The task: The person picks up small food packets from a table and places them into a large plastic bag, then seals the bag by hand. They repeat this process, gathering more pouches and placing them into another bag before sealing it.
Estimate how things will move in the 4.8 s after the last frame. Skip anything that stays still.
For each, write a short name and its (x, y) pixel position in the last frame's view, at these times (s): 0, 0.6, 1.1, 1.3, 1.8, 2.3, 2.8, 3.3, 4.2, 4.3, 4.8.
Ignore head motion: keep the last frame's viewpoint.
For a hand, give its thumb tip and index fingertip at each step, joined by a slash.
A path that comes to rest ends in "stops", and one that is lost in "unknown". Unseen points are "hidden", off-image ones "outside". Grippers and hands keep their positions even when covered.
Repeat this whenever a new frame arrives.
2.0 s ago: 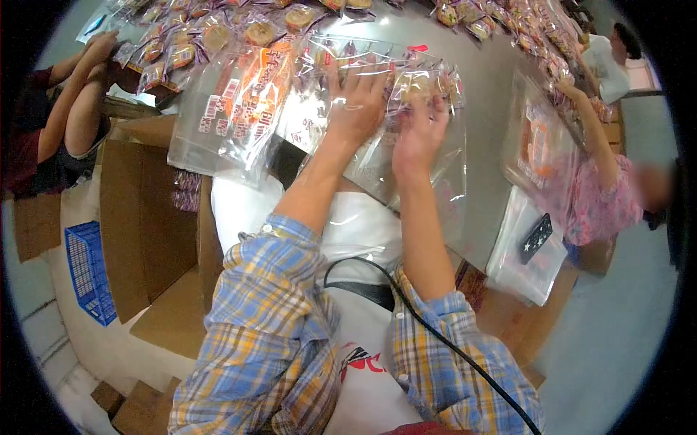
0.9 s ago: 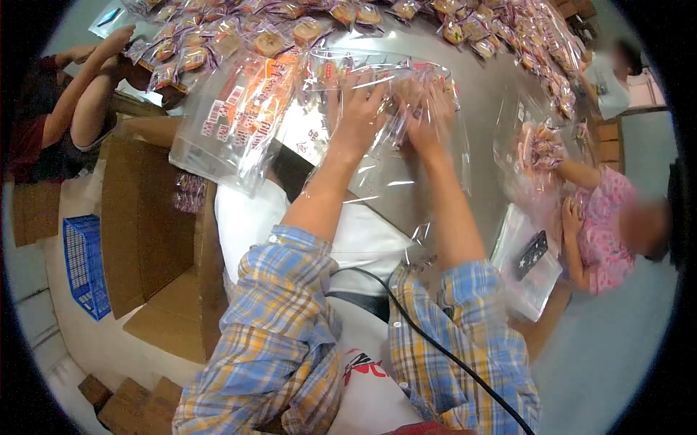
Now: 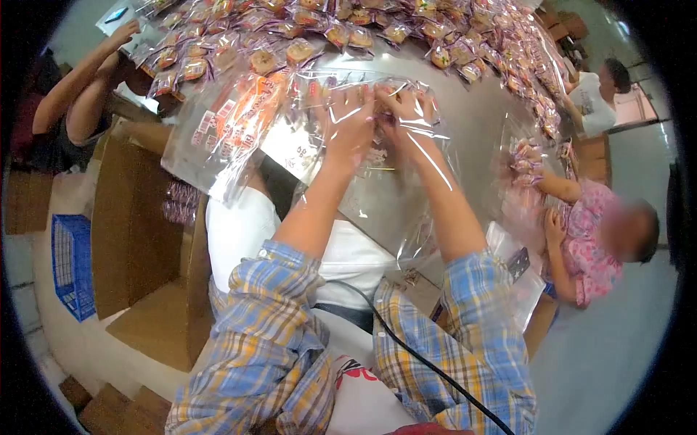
large clear plastic bag: (379, 169) (373, 172) (377, 173) (376, 175) (375, 164) (369, 163) (366, 163) (372, 166) (373, 165) (372, 165) (366, 160)
left hand: (367, 113)/(372, 92) (376, 107)/(390, 82) (376, 107)/(385, 86) (379, 108)/(383, 87) (384, 115)/(377, 87) (363, 110)/(368, 94) (357, 104)/(362, 87) (385, 115)/(387, 93) (383, 105)/(389, 91) (384, 108)/(391, 92) (380, 108)/(384, 87)
right hand: (382, 121)/(379, 91) (392, 111)/(398, 87) (395, 114)/(399, 91) (394, 125)/(401, 98) (396, 119)/(404, 89) (377, 110)/(388, 89) (378, 109)/(389, 99) (388, 125)/(394, 92) (406, 114)/(411, 93) (409, 114)/(412, 94) (394, 161)/(405, 132)

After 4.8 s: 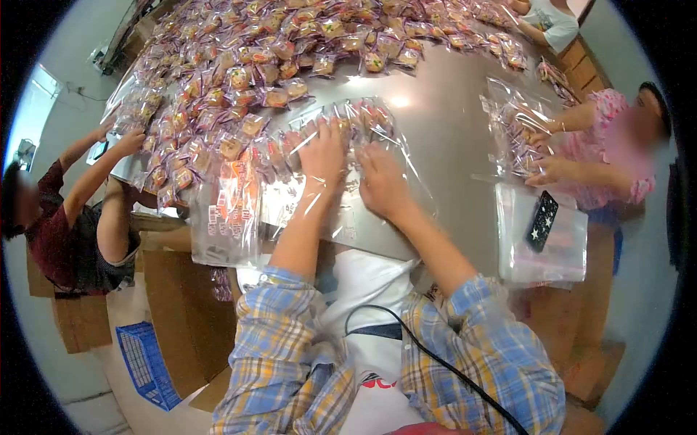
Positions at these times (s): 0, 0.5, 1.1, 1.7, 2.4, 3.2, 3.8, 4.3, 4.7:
row of purple-edged pastry packets: (327, 133) (335, 136) (332, 145) (336, 146) (329, 141) (330, 139) (343, 133) (355, 126) (356, 123)
left hand: (335, 140)/(329, 121) (353, 146)/(359, 124) (391, 154)/(393, 130) (390, 150)/(394, 120) (330, 200)/(309, 173) (315, 174)/(309, 167) (318, 136)/(320, 132) (318, 132)/(323, 128) (316, 134)/(319, 123)
right hand: (365, 180)/(361, 151) (358, 210)/(360, 187) (406, 204)/(402, 197) (373, 258)/(361, 240) (356, 216)/(358, 185) (343, 158)/(321, 141) (334, 146)/(324, 130) (342, 150)/(331, 137) (343, 147)/(329, 137)

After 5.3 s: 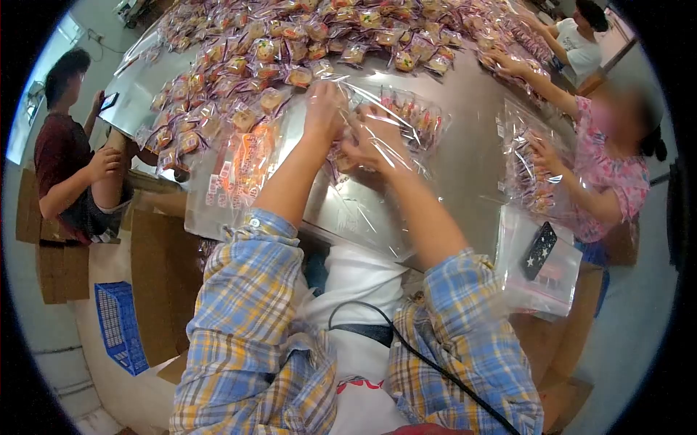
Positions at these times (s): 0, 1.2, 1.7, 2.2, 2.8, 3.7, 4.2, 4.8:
large clear plastic bag: (364, 172) (359, 167) (365, 175) (345, 212) (354, 217) (345, 210) (339, 207) (341, 202)
row of purple-edged pastry packets: (383, 112) (377, 113) (378, 124) (350, 154) (350, 156) (336, 150) (328, 150) (335, 145)
small wrapped pastry packet: (346, 159) (346, 159) (346, 159) (346, 159) (373, 193) hidden hidden hidden
left hand: (336, 110)/(334, 101) (346, 115)/(348, 103) (285, 183)/(283, 170) (268, 271)/(258, 253) (348, 179)/(337, 154) (320, 152)/(325, 146) (307, 147)/(310, 129) (310, 142)/(304, 132)
right hand: (344, 145)/(353, 122) (358, 122)/(358, 101) (358, 127)/(359, 109) (337, 172)/(333, 150) (354, 215)/(360, 180) (326, 156)/(343, 127) (331, 151)/(332, 131) (330, 144)/(337, 133)

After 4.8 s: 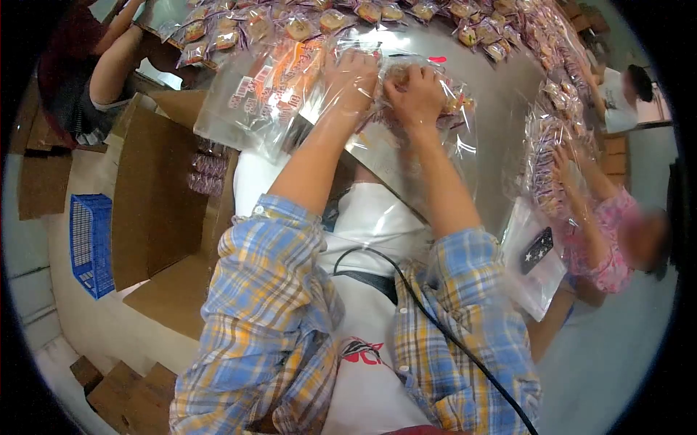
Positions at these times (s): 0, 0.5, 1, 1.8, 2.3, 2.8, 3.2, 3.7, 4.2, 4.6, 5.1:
large clear plastic bag: (384, 141) (383, 142) (380, 136) (391, 132) (390, 131) (389, 136) (388, 131) (392, 129) (397, 130) (393, 131) (394, 125)
row of purple-edged pastry packets: (397, 84) (395, 84) (404, 81) (412, 81) (410, 77) (404, 74) (402, 68) (406, 67) (409, 66) (400, 67) (404, 64)
small wrapped pastry packet: hidden (385, 115) (386, 122) (406, 130) (428, 82) (425, 84) (415, 74) (413, 75) (418, 72) hidden hidden
left hand: (372, 73)/(369, 60) (374, 71)/(369, 57) (373, 83)/(389, 62) (407, 84)/(416, 61) (401, 84)/(414, 65) (399, 75)/(406, 58) (397, 72)/(397, 52) (404, 82)/(416, 48) (413, 75)/(416, 52) (407, 77)/(411, 54) (403, 69)/(409, 49)
right hand: (392, 82)/(403, 74) (387, 85)/(393, 58) (379, 131)/(394, 114) (396, 137)/(426, 122) (427, 83)/(441, 81) (414, 89)/(440, 76) (407, 73)/(425, 52) (410, 89)/(415, 54) (422, 80)/(426, 59) (418, 81)/(426, 65) (425, 75)/(428, 54)

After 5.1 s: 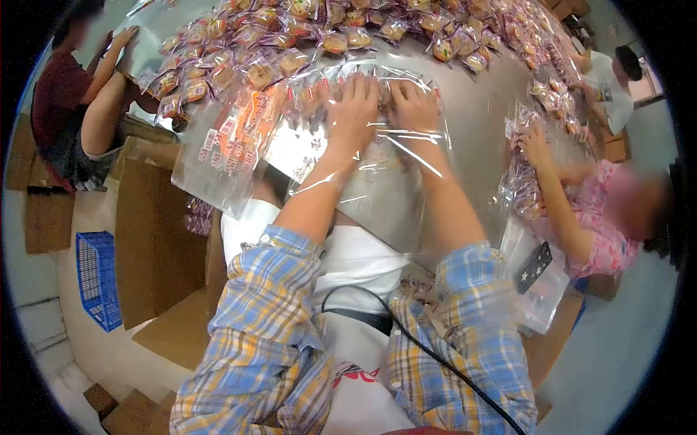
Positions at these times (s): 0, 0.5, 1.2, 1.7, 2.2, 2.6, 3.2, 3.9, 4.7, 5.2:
large clear plastic bag: (365, 163) (361, 168) (376, 193) (372, 192) (380, 206) (387, 209) (387, 207) (389, 207) (390, 202) (396, 196)
row of purple-edged pastry packets: (365, 98) (374, 107) (394, 141) (393, 143) (401, 147) (409, 150) (406, 153) (404, 151) (397, 146) (397, 137)
left hand: (368, 101)/(372, 79) (390, 125)/(386, 95) (425, 185)/(444, 155) (441, 187)/(451, 168) (457, 186)/(467, 177) (458, 191)/(468, 162) (315, 236)/(320, 227) (316, 240)/(315, 235) (314, 244)/(316, 235) (329, 256)/(329, 249)
right hand: (392, 104)/(393, 81) (372, 191)/(388, 160) (368, 289)/(370, 275) (446, 254)/(461, 239) (457, 266)/(457, 267) (469, 253)/(474, 256) (382, 265)/(386, 239) (412, 169)/(427, 145) (376, 164)/(373, 135) (328, 142)/(333, 117)

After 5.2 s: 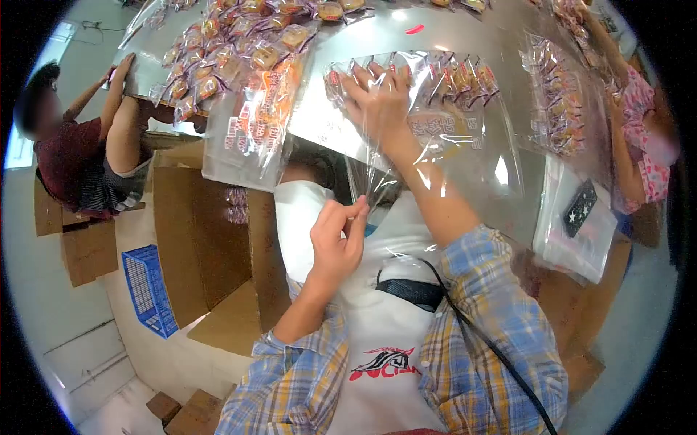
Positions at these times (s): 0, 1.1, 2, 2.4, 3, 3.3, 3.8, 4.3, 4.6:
large clear plastic bag: (423, 139) (419, 153) (429, 159) stops
left hand: (365, 211)/(363, 203) (348, 218)/(337, 194) (358, 434)/(346, 426) outside/(312, 424) (218, 373)/(223, 339) (203, 346)/(215, 314) (167, 288)/(185, 253) (327, 199)/(294, 184) (329, 168)/(310, 163)
right hand: (345, 101)/(344, 76) (421, 120)/(426, 90) (457, 425)/(468, 430) outside outside outside/(456, 434) (468, 400)/(469, 376) outside outside

